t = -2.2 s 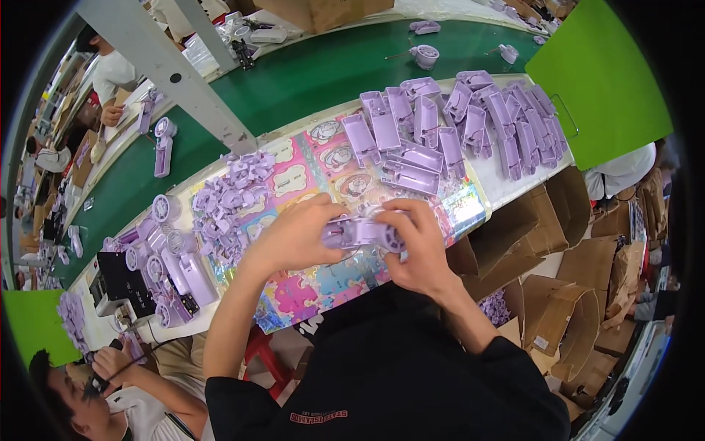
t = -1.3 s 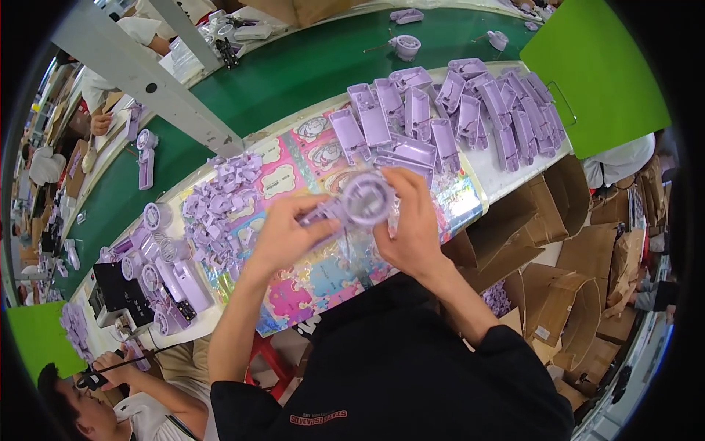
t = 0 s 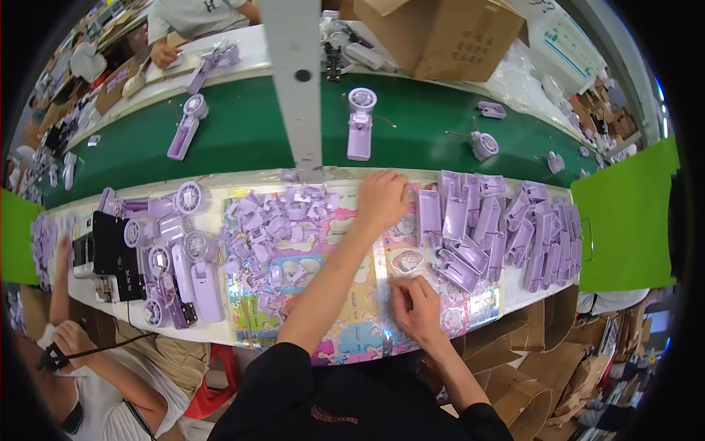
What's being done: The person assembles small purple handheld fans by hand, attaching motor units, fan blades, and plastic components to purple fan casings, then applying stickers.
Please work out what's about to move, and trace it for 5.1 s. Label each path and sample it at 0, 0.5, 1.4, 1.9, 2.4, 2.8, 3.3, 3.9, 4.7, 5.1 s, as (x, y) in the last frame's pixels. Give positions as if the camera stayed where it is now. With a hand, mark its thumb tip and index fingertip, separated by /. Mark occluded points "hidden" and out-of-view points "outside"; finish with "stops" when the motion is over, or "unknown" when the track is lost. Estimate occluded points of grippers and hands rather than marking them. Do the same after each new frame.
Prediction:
round purple fan head with wires: (484, 144) (484, 144) (484, 144) (484, 144) (484, 144) (456, 141) (435, 149) (392, 157) (382, 179) (383, 179)
small purple plastic connector: hidden hidden hidden hidden hidden hidden (403, 129) (403, 129) (435, 112) (478, 155)
left hand: (405, 189)/(403, 186) (409, 193)/(408, 189) (403, 188)/(402, 184) (412, 192)/(408, 186) (406, 192)/(405, 186) (403, 191)/(404, 181) (405, 182)/(401, 167) (375, 148)/(381, 148) (375, 154)/(375, 156) (381, 156)/(379, 157)
right hand: (394, 291)/(395, 285) (248, 204)/(256, 182) (345, 209)/(342, 197) (351, 222)/(349, 212) (465, 139)/(465, 132) (450, 146)/(471, 123) (430, 158)/(442, 141) (383, 166)/(389, 135) (439, 117)/(443, 116) (481, 160)/(485, 160)

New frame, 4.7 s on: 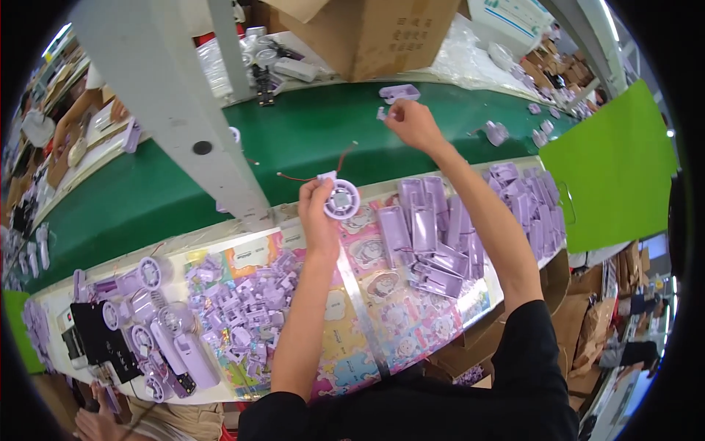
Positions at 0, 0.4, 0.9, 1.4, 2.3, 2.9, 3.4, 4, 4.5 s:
round purple fan head with wires: (340, 198) (348, 199) (350, 199) (352, 198) (373, 217) (364, 356) (346, 367) stops
small purple plastic connector: (382, 114) (438, 147) (448, 167) (444, 156) (483, 250) (433, 293) hidden hidden (374, 351)
long purple handle casing: (457, 172) (457, 172) (458, 182) (450, 171) (472, 259) stops
left hand: (325, 180)/(326, 181) (331, 181)/(330, 181) (333, 180)/(331, 181) (335, 180)/(331, 179) (353, 182)/(347, 180) (359, 330)/(364, 319) (344, 334)/(352, 330) stops
right hand: (388, 118)/(392, 116) (442, 151)/(446, 149) (452, 171)/(452, 164) (452, 158)/(451, 153) (482, 253)/(487, 248) (433, 299)/(434, 288) (399, 303)/(394, 295) (388, 296)/(388, 282) (382, 336)/(376, 329)

